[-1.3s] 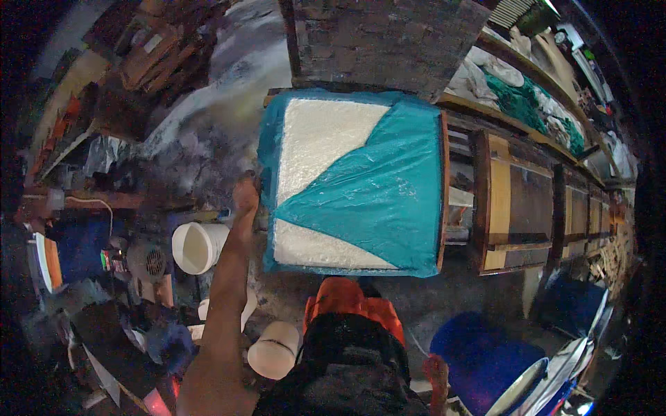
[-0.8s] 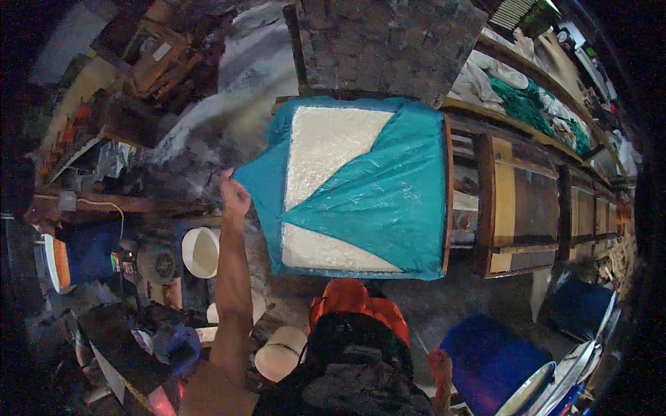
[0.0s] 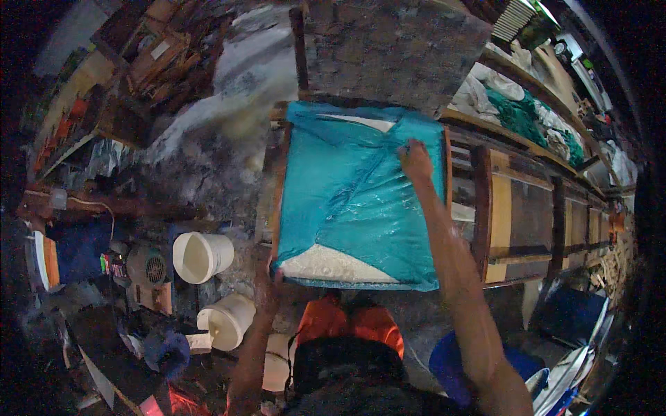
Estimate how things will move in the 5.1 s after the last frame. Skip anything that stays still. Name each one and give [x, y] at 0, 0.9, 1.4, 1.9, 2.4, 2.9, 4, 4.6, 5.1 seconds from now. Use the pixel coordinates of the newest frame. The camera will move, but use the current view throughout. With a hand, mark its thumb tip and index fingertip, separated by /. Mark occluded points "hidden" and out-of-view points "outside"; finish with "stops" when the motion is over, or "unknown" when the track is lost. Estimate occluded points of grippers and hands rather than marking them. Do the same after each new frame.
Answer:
teal cloth: [359, 198] [356, 195] [356, 189] [363, 192] [359, 198] [361, 192] [360, 229] [354, 198] [358, 200]
left hand: [276, 272]/[265, 259] [306, 288]/[303, 274] [286, 100]/[285, 110] [301, 94]/[299, 96] [266, 256]/[260, 252] [284, 278]/[283, 269] [302, 313]/[301, 310] [263, 260]/[268, 258] [298, 271]/[288, 257]
right hand: [397, 151]/[404, 145] [429, 119]/[427, 120] [407, 123]/[407, 124] [443, 139]/[442, 139] [443, 181]/[440, 182] [395, 331]/[392, 327] [327, 366]/[325, 358] [355, 232]/[355, 236] [368, 116]/[375, 120]

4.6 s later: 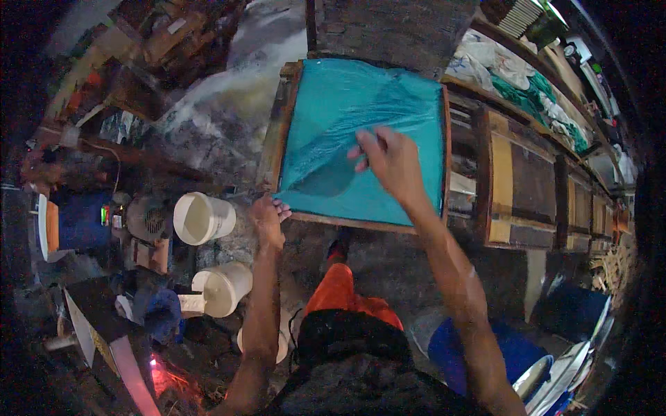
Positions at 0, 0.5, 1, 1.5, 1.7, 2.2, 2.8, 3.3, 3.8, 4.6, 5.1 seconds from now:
teal cloth: [362, 144] [366, 152] [352, 160] [369, 150] [364, 146] [371, 143] [369, 141] [371, 133] [368, 150] [373, 150] [368, 127]
left hand: [268, 198]/[274, 198] [302, 208]/[293, 193] [296, 205]/[288, 190] [369, 188]/[367, 179] [385, 171]/[387, 163] [407, 172]/[407, 157] [386, 174]/[389, 179] [334, 103]/[350, 114] [314, 89]/[296, 101] [307, 128]/[300, 118] [392, 235]/[401, 221]
right hand: [359, 139]/[359, 150] [378, 74]/[385, 79] [375, 83]/[382, 80] [393, 263]/[384, 244] [405, 229]/[404, 224] [449, 128]/[439, 129] [418, 195]/[416, 195] [429, 159]/[427, 156] [394, 218]/[394, 216] [399, 232]/[398, 237] [442, 77]/[446, 79]

